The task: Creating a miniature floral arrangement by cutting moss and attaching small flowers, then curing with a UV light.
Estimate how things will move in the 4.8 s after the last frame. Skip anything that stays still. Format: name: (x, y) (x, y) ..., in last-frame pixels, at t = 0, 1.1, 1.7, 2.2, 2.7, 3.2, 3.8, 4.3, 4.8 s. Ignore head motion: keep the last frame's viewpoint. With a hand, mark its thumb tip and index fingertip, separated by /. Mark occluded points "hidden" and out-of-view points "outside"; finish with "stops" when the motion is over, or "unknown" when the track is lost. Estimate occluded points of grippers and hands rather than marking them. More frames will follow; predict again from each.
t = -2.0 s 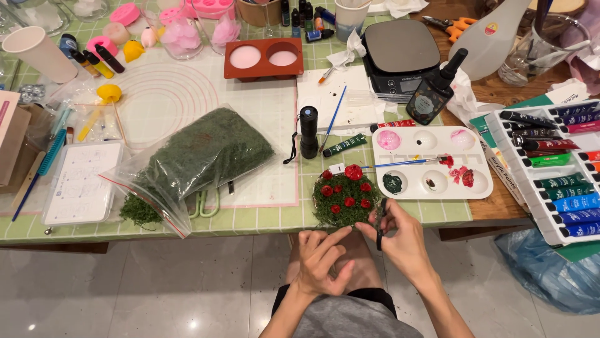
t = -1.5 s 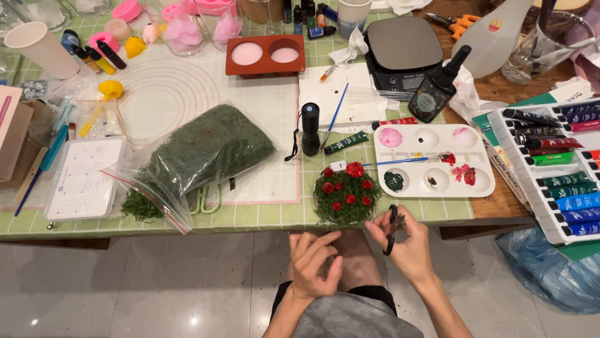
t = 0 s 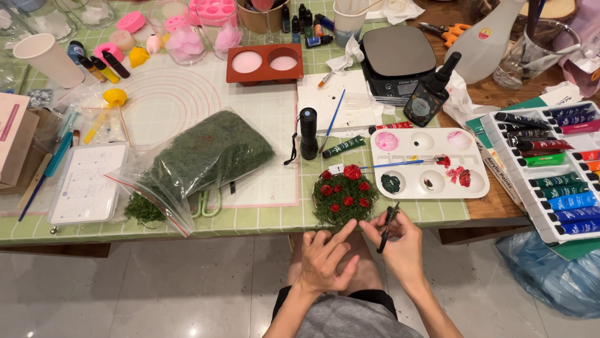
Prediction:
black-handled scissors: (388, 225) (398, 210) (398, 207) (399, 201) (282, 222) (124, 209) (130, 184) (140, 173) (137, 228)
small clump of green moss: hidden hidden hidden hidden hidden hidden hidden (85, 186) (103, 187)
left hand: (354, 257)/(344, 250) (326, 238)/(308, 217) (309, 220)/(295, 181) (302, 227)/(279, 188) (125, 218)/(107, 213) (147, 199)/(143, 194) (145, 191)/(149, 184) (67, 191)/(67, 187) (91, 190)/(91, 189)
right hand: (364, 225)/(378, 225) (381, 212)/(393, 206) (382, 222)/(391, 216) (379, 210)/(389, 204) (282, 236)/(279, 245) (148, 225)/(148, 200) (158, 185)/(150, 164) (175, 177)/(166, 163) (134, 210)/(148, 246)

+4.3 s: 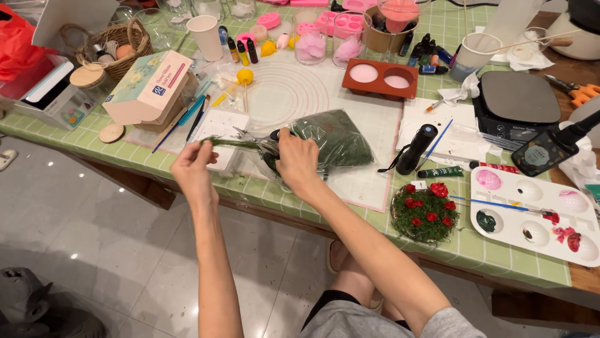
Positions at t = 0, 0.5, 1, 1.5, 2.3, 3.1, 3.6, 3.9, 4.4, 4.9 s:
black-handled scissors: (262, 146) (263, 186) (263, 165) (262, 168) (262, 170) (257, 177) (262, 171) (270, 215) (361, 232) (511, 167)
small clump of green moss: (223, 143) (236, 147) (229, 151) (230, 147) (222, 159) (220, 149) (193, 163) (168, 175) (367, 44) (408, 88)
left hand: (211, 142)/(212, 140) (227, 147)/(228, 146) (226, 151)/(228, 153) (226, 146)/(227, 149) (221, 158)/(218, 156) (215, 147)/(212, 150) (194, 165)/(192, 171) (148, 182)/(162, 188) (328, 50)/(340, 53) (406, 100)/(410, 91)
right hand: (285, 158)/(284, 143) (268, 171)/(262, 204) (273, 152)/(274, 190) (271, 159)/(272, 197) (269, 160)/(271, 195) (271, 159)/(269, 208) (270, 161)/(277, 194) (272, 212)/(290, 235) (360, 248)/(356, 251) (525, 191)/(526, 181)

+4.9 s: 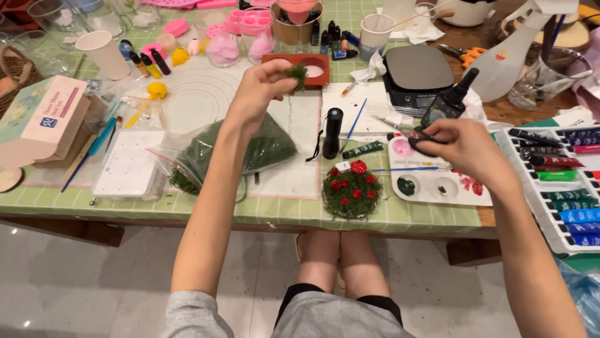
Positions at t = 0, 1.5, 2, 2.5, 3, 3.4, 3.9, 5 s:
black-handled scissors: (407, 132) (398, 121) (408, 112) stops
small clump of green moss: (296, 75) (304, 176) (300, 174) (297, 174) (295, 174) (296, 171) (299, 168) (300, 168)
thin blue paintbrush with dark tip: (355, 123) (355, 123) (359, 126) (361, 125) (369, 117) (406, 93) (376, 113) (376, 114)
left hand: (297, 87)/(298, 78) (302, 177)/(303, 171) (296, 177)/(297, 169) (294, 177)/(294, 169) (292, 176)/(292, 168) (293, 174)/(292, 166) (295, 171)/(294, 164) (296, 170)/(295, 163)
right hand: (416, 151)/(418, 142) (413, 129)/(407, 119) (356, 124)/(369, 130) (357, 133)/(366, 136) (370, 114)/(373, 124) (396, 114)/(391, 117) (368, 134)/(366, 133) (368, 134)/(366, 134)

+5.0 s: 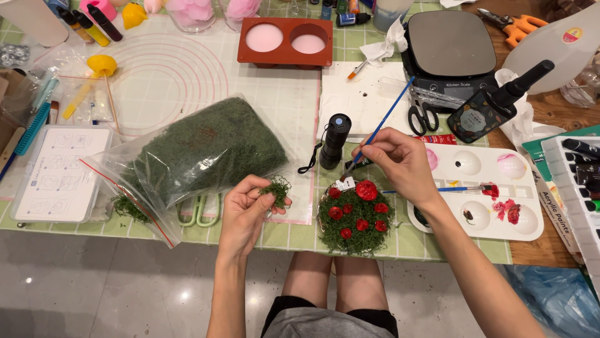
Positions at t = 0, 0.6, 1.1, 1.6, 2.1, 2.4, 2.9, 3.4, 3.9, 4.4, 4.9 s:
small clump of green moss: (277, 192) (277, 191) (277, 192) (278, 191) (277, 193) (277, 195) (294, 186) (338, 165) (345, 184) stops
thin blue paintbrush with dark tip: (379, 129) (379, 129) (388, 127) (387, 125) (427, 83) (375, 107) (374, 129) stops
left hand: (273, 195)/(272, 185) (272, 195)/(271, 185) (272, 195)/(271, 186) (272, 195)/(271, 185) (271, 197)/(271, 186) (272, 198)/(273, 187) (288, 187)/(290, 178) (318, 169)/(324, 163) (326, 188)/(331, 181) (319, 186)/(331, 179) (313, 186)/(336, 184)
right hand: (367, 150)/(364, 149) (368, 151)/(366, 152) (378, 146)/(376, 147) (375, 147)/(373, 147) (415, 103)/(417, 96) (380, 119)/(385, 111) (373, 139)/(377, 136) (364, 160)/(356, 154) (364, 176)/(359, 174) (360, 179)/(359, 175) (360, 185)/(347, 176)

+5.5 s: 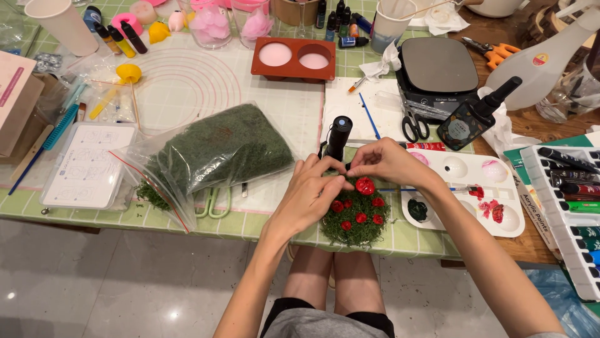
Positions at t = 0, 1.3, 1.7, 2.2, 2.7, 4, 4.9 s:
left hand: (341, 182)/(349, 188) (324, 159)/(338, 164) (321, 163)/(333, 162) (315, 165)/(335, 163) (318, 164)/(326, 159) (309, 165)/(331, 161) (311, 169)/(325, 163)
right hand: (352, 174)/(353, 174) (354, 177)/(352, 178) (357, 178)/(353, 178) (358, 179)/(356, 176) (359, 179)/(345, 170) (365, 178)/(355, 174) (357, 182)/(348, 175)

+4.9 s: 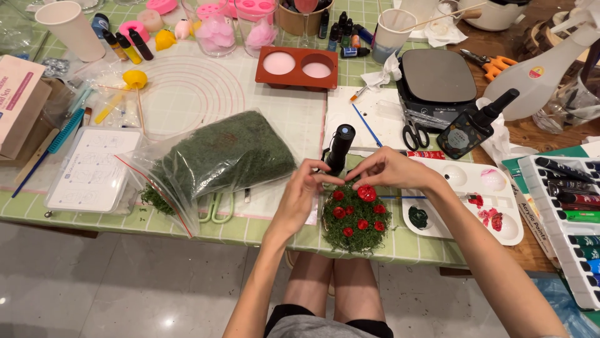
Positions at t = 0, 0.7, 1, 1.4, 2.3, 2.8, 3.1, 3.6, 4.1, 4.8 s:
left hand: (313, 174)/(326, 170) (291, 194)/(300, 182) (316, 180)/(324, 174) (333, 175)/(336, 173) (332, 170)/(336, 174) (319, 173)/(325, 175) (318, 173)/(324, 174) (316, 168)/(324, 174) (321, 168)/(329, 174) (316, 170)/(324, 178)
right hand: (357, 188)/(348, 181) (356, 187)/(347, 180) (357, 182)/(349, 179) (362, 161)/(360, 183) (367, 145)/(359, 187) (369, 145)/(353, 179) (361, 172)/(354, 173) (355, 186)/(350, 183) stops

